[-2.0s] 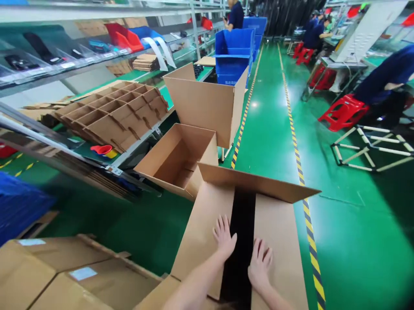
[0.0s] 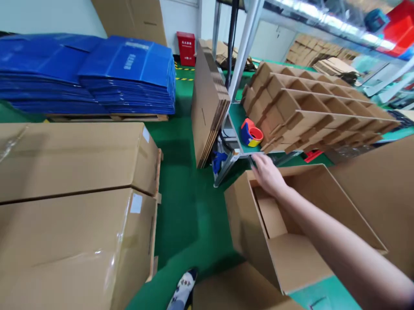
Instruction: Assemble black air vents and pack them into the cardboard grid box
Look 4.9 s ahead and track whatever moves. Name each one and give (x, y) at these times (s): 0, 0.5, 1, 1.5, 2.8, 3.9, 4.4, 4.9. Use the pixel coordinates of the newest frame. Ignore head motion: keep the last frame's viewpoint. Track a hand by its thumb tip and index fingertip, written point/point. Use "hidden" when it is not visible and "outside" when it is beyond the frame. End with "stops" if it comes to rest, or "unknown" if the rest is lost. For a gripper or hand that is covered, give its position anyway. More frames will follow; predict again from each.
red and blue tape dispenser: (251, 133) (284, 223) outside hidden outside outside outside hidden

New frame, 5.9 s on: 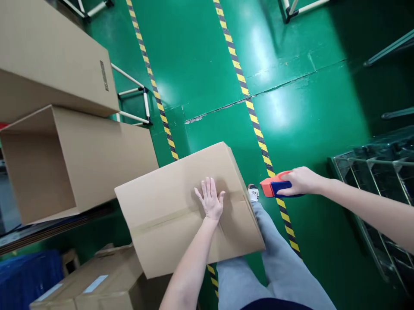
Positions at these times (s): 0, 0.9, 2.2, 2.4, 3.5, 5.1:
brown cardboard box with flaps: (190, 211) (194, 207) (194, 207) (194, 207) (202, 223) (205, 208)
red and blue tape dispenser: (278, 185) (298, 201) (252, 215) (253, 219) (273, 252) hidden
left hand: (223, 193)/(214, 181) (275, 190)/(276, 189) (223, 130)/(219, 128) (224, 133)/(221, 124) (226, 197)/(224, 180) (144, 183)/(141, 175)
right hand: (275, 193)/(282, 187) (299, 202)/(295, 202) (250, 219)/(252, 217) (251, 219)/(252, 222) (273, 252)/(275, 260) unknown

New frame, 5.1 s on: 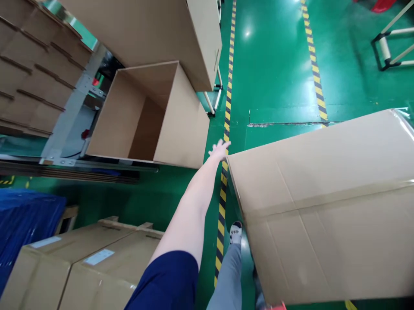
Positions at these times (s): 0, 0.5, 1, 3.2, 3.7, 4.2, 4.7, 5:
brown cardboard box with flaps: (323, 207) (339, 195) (342, 195) (287, 202) (314, 220) (322, 201) (313, 196) (313, 196)
red and blue tape dispenser: hidden outside hidden (281, 210) stops
left hand: (229, 153)/(228, 144) (237, 160)/(234, 161) (238, 158)/(235, 159) (260, 294)/(268, 299) (258, 281)/(249, 267) (278, 262)/(258, 241) unknown

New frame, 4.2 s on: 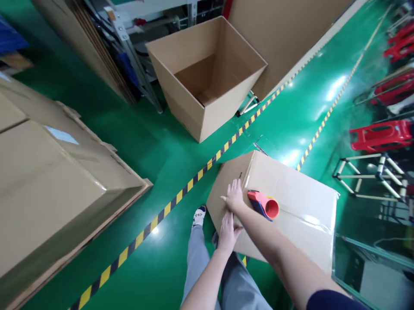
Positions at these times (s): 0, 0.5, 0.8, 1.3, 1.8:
right hand: (222, 193)/(232, 182) (259, 219)/(250, 218) (344, 278)/(331, 277) (335, 266)/(323, 257) (328, 249)/(310, 243)

